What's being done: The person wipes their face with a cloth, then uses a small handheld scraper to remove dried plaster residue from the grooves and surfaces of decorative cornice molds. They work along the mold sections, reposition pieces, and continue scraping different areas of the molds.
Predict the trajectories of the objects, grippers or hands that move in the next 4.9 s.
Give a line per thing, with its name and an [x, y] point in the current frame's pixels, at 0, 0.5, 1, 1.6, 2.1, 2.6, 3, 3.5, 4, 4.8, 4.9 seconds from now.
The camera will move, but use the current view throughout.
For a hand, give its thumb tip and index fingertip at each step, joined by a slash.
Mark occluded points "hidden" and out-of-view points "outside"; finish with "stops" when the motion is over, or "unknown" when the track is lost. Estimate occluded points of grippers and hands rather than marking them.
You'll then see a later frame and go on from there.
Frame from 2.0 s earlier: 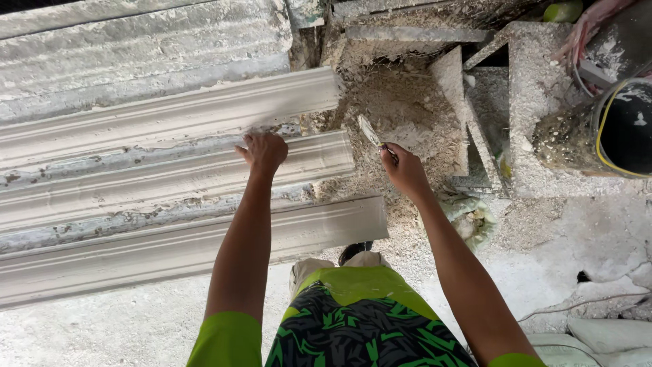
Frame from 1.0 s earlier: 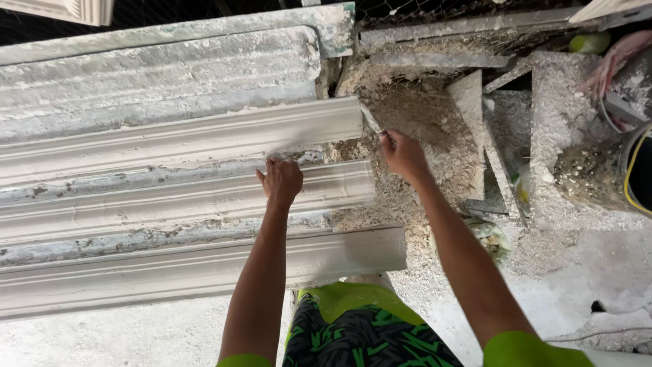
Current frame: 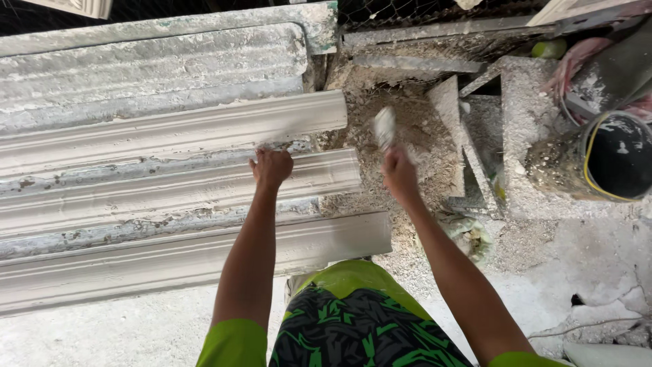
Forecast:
small metal scraper with purple handle: [386, 135] [391, 172] [262, 261] [252, 275] [78, 366] outside outside outside outside outside outside
left hand: [287, 142]/[271, 144] [339, 218]/[340, 218] [271, 272]/[281, 271] [256, 274]/[262, 275] outside/[104, 366] outside outside outside outside outside outside
right hand: [389, 150]/[386, 154] [390, 193]/[392, 182] [350, 294]/[335, 272] [327, 276]/[320, 260] [181, 313]/[182, 301] [70, 323]/[71, 316] outside outside outside outside outside

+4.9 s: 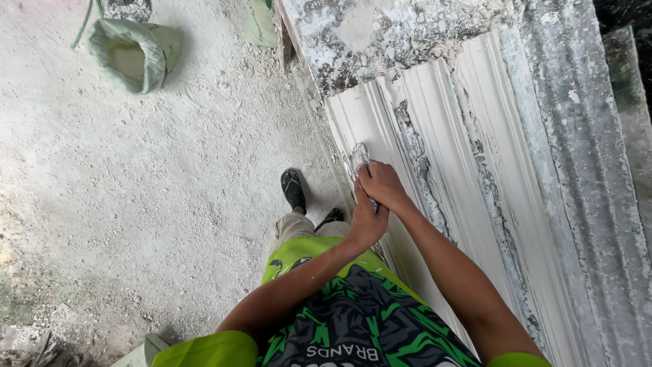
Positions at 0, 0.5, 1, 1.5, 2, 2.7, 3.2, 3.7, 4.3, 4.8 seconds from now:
small metal scraper with purple handle: [362, 163] [358, 142] [350, 116] [328, 92] [316, 116] [315, 127] [335, 127] [340, 133] [337, 133] [350, 166]
left hand: [384, 201]/[355, 175] [376, 179]/[348, 152] [367, 165]/[341, 139] [332, 121]/[321, 95] [322, 116]/[323, 124] [297, 138]/[304, 124] [311, 118]/[320, 123] [319, 120]/[328, 127] [315, 123]/[326, 130] [331, 158]/[340, 163]
right hand: [355, 160]/[365, 174] [347, 138]/[356, 154] [340, 118]/[350, 134] [334, 69]/[339, 97] [409, 201]/[399, 197] [357, 231]/[350, 230] [375, 269]/[375, 265] [380, 261]/[381, 264] stops

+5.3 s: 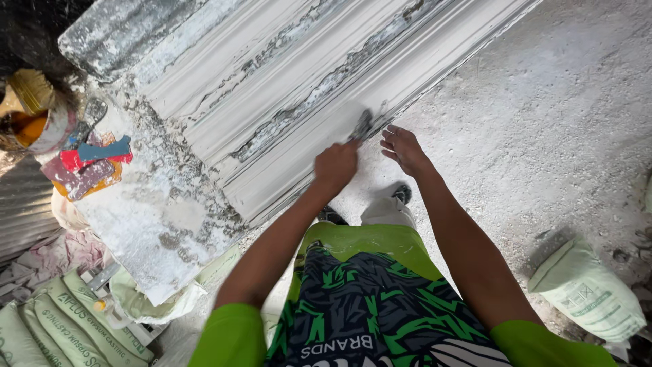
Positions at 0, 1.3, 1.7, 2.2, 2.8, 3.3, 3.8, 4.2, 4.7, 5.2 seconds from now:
small metal scraper with purple handle: [360, 129] outside outside outside outside outside outside outside outside outside
left hand: [356, 149]/[359, 141] [526, 11]/[525, 9] [542, 0]/[535, 4] outside outside outside outside outside outside outside
right hand: [378, 127]/[381, 121] [503, 33]/[483, 40] [550, 0]/[534, 6] outside outside outside outside outside outside outside

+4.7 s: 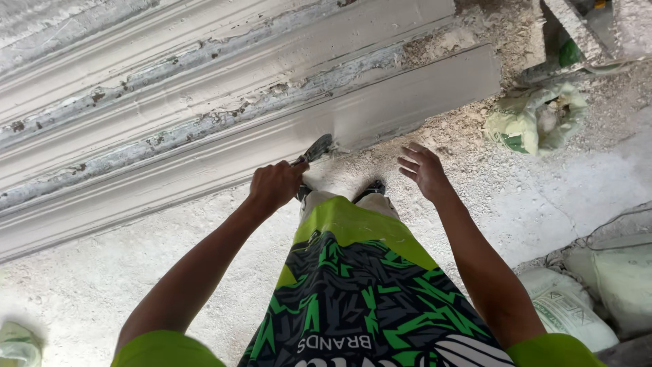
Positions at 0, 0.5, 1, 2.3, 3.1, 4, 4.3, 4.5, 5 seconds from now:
small metal scraper with purple handle: [314, 152] [323, 152] [338, 151] [426, 118] [465, 113] [326, 166] [323, 185] [298, 201] [187, 268]
left hand: [302, 175]/[308, 165] [309, 174]/[313, 166] [333, 170]/[338, 163] [411, 141]/[417, 132] [457, 133]/[459, 131] [338, 163]/[339, 167] [331, 197]/[333, 198] [292, 211]/[304, 208] [196, 273]/[186, 267]
right hand: [406, 142]/[404, 136] [411, 133]/[407, 127] [423, 118]/[425, 109] [461, 136]/[451, 127] [481, 143]/[473, 133] [428, 155]/[420, 150] [374, 160]/[370, 159] [347, 176]/[349, 176] [215, 242]/[229, 237]

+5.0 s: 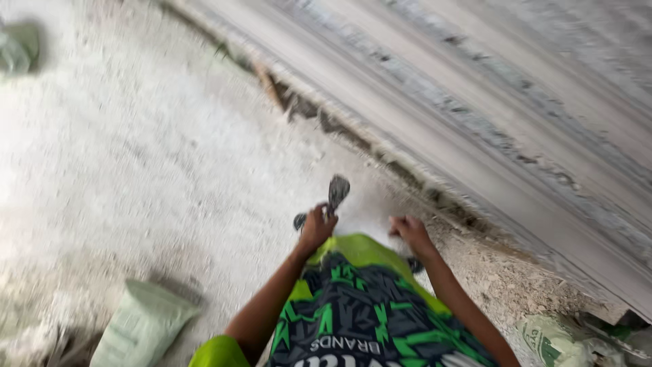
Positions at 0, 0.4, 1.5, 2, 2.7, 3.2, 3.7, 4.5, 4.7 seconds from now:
small metal scraper with purple handle: [335, 198] [222, 171] outside outside outside outside outside outside outside
left hand: [340, 210]/[332, 195] [231, 185]/[225, 179] outside/[62, 2] outside outside outside outside outside outside
right hand: [385, 209]/[384, 214] [273, 152]/[271, 147] outside outside outside outside outside outside outside

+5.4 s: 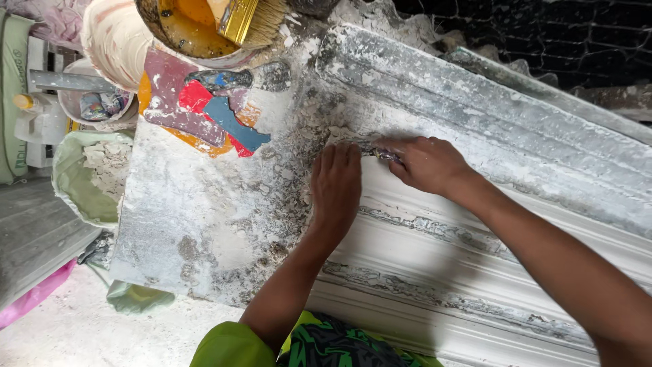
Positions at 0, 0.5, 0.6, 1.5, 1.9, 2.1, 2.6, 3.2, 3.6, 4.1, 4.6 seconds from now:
small metal scraper with purple handle: [371, 151] [320, 155] [334, 143] [385, 153] [392, 157] [384, 154] [406, 161] [469, 183] [442, 169] [450, 165] [469, 171]
left hand: [345, 164]/[349, 142] [335, 171]/[338, 162] [342, 166]/[336, 152] [358, 147]/[373, 139] [357, 143]/[387, 143] [356, 142]/[378, 139] [375, 145]/[404, 149] [439, 169]/[457, 166] [415, 158]/[433, 156] [436, 166]/[456, 158] [452, 163]/[472, 160]
right hand: [386, 163]/[373, 140] [347, 226]/[344, 184] [383, 228]/[381, 199] [487, 233]/[535, 222] [488, 234]/[536, 220] [484, 234]/[533, 219] [480, 232]/[527, 218] [478, 232]/[526, 218] [476, 226]/[530, 214] [527, 246]/[575, 231] [562, 255]/[617, 236]

